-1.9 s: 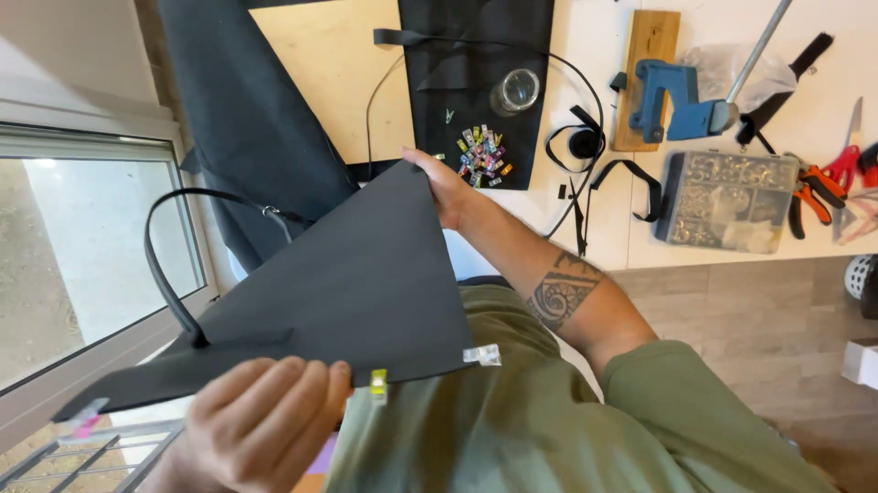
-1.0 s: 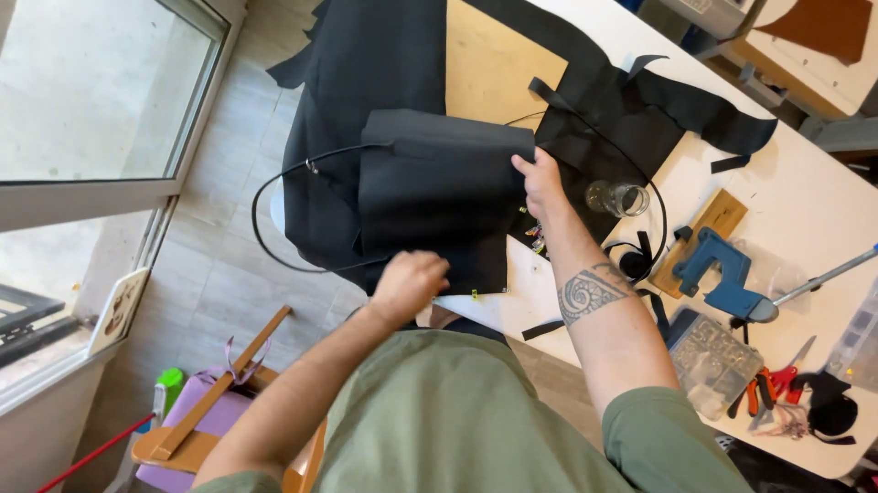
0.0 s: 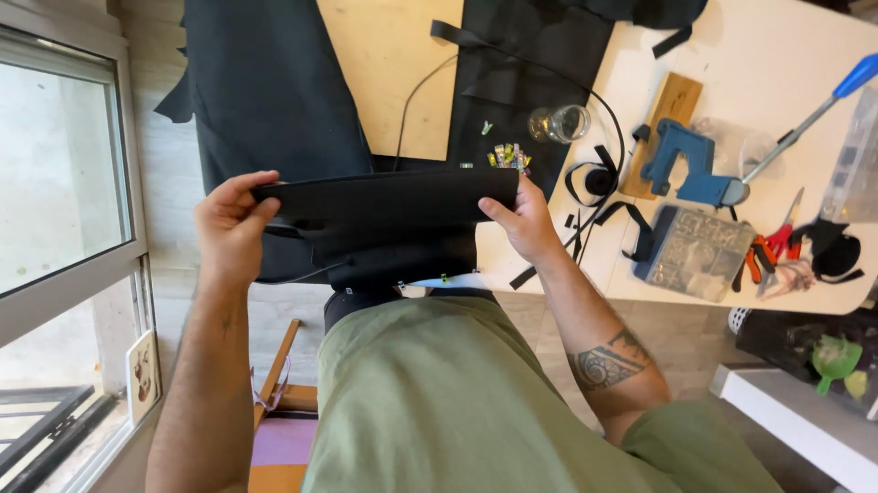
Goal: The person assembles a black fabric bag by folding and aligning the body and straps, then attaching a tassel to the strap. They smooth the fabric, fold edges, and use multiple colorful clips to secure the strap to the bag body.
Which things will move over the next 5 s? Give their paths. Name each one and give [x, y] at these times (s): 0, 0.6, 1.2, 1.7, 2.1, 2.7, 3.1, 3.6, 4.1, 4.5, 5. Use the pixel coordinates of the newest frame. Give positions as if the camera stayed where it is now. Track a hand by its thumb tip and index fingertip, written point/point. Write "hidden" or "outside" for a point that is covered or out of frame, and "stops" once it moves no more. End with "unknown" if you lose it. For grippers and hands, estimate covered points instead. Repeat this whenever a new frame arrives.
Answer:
black fabric bag with strap: [391, 219] [417, 250] [406, 247] [407, 247] [413, 250] [417, 250] [415, 249] [418, 246] stops
left hand: [275, 203]/[268, 175] [305, 235]/[303, 215] [304, 236]/[298, 222] [305, 236]/[295, 215] [298, 233]/[296, 224] [305, 233]/[301, 226] [308, 234]/[302, 227] [305, 233]/[299, 229] [312, 238]/[307, 232] stops
right hand: [480, 198]/[483, 181] [484, 228]/[512, 233] [508, 218]/[513, 213] [516, 219]/[521, 209] [513, 227]/[520, 212] [531, 212]/[528, 206] [525, 217]/[522, 208] [521, 218]/[529, 206] [527, 214]/[534, 219] [530, 206]/[538, 211] [537, 203]/[545, 201]

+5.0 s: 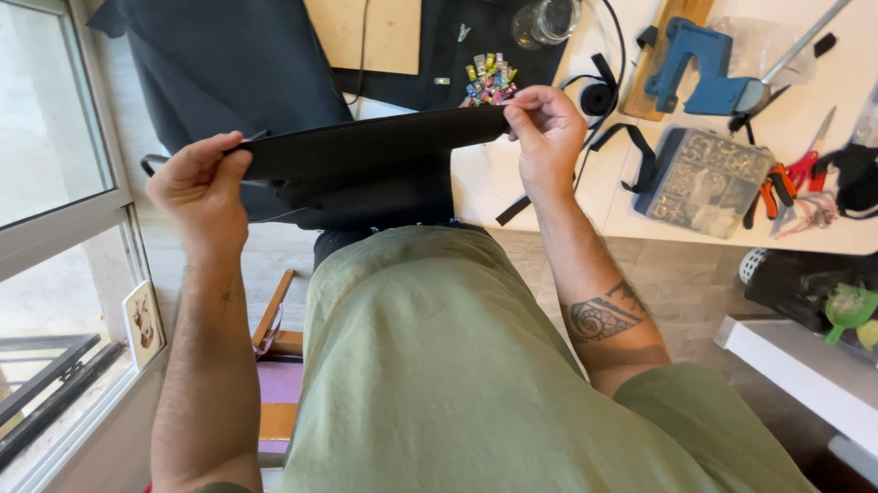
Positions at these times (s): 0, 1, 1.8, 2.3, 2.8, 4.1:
black fabric bag with strap: [373, 159] [367, 171] [365, 162] [369, 160] [393, 168] [370, 183]
left hand: [245, 149]/[232, 136] [272, 178]/[262, 147] [253, 143]/[241, 130] [239, 142]/[234, 139] [258, 165]/[256, 162] [342, 169]/[342, 171]
right hand: [507, 104]/[516, 100] [509, 98]/[521, 95] [510, 98]/[523, 97] [514, 99]/[535, 91] [535, 104]/[545, 97] [408, 136]/[441, 120]

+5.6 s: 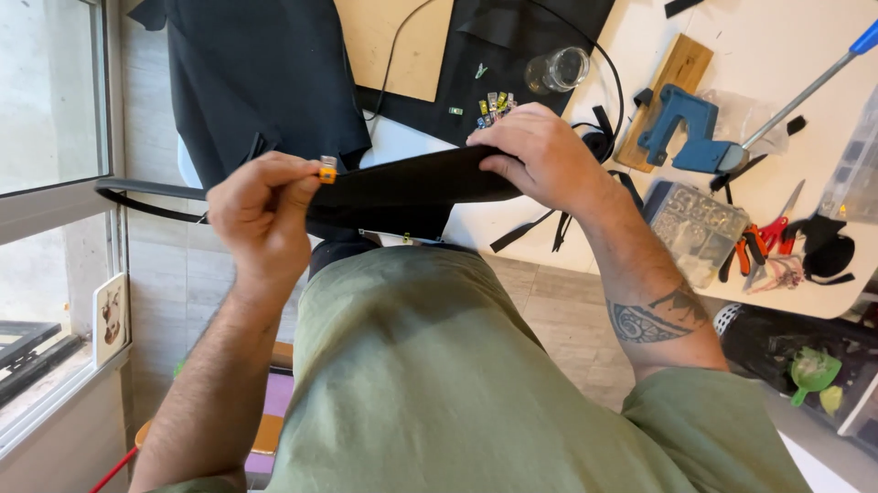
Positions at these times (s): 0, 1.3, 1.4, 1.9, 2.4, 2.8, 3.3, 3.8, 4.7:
black fabric bag with strap: [405, 188] [377, 118] [374, 117] [325, 124] [335, 96] [376, 107] [427, 109] [510, 141] [404, 139]
orange sewing clip: [328, 170] [94, 124] [79, 126] [55, 113] outside outside [239, 25] outside [134, 65]
left hand: [311, 168]/[314, 173] [29, 116]/[33, 196] outside/[47, 173] [31, 114]/[32, 127] [430, 169]/[444, 171] [472, 157]/[485, 177] [476, 151]/[472, 197] [349, 112]/[372, 208] [206, 111]/[175, 208]
right hand: [477, 163]/[469, 144] [596, 125]/[637, 119] [599, 115]/[643, 112] [540, 158]/[564, 135] [461, 192]/[494, 162] [488, 198]/[524, 170] [500, 205]/[522, 175] [623, 206]/[605, 152] [527, 169]/[531, 156]

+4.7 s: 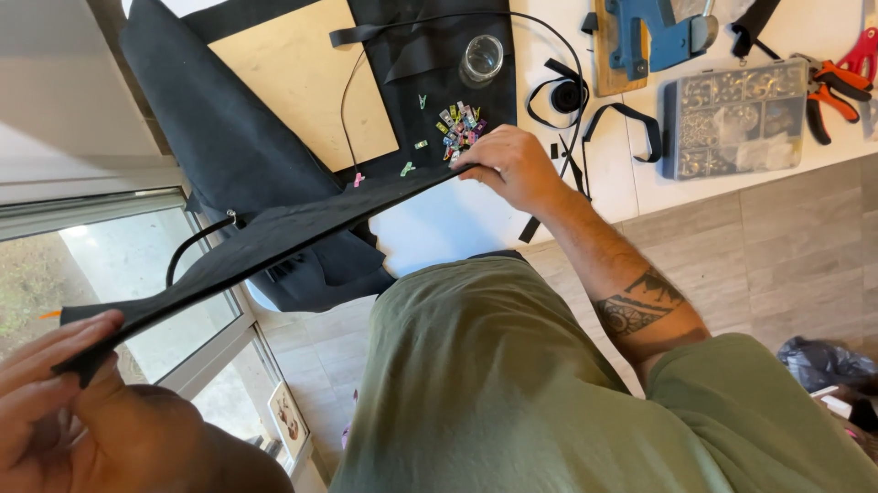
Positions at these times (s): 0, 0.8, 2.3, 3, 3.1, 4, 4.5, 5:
black fabric bag with strap: [281, 240] [267, 244] [266, 243] [291, 244] [283, 248] [132, 351] [85, 373] [89, 375]
orange sewing clip: [52, 315] hidden [95, 308] [92, 302] [75, 300] outside outside outside
orange sewing clip: hidden hidden hidden hidden hidden hidden [460, 79] [135, 317]
left hand: [77, 328]/[75, 395] [27, 368]/[36, 403] [82, 335]/[101, 338] [112, 331]/[47, 367] [101, 344]/[53, 370] [16, 424]/outside [38, 402]/outside [105, 363]/[71, 395]
right hand: [455, 178]/[450, 166] [489, 145]/[492, 142] [508, 152]/[512, 142] [502, 181]/[506, 165] [493, 187]/[497, 173] [490, 138]/[487, 133] [458, 75]/[461, 71] [141, 323]/[168, 281]

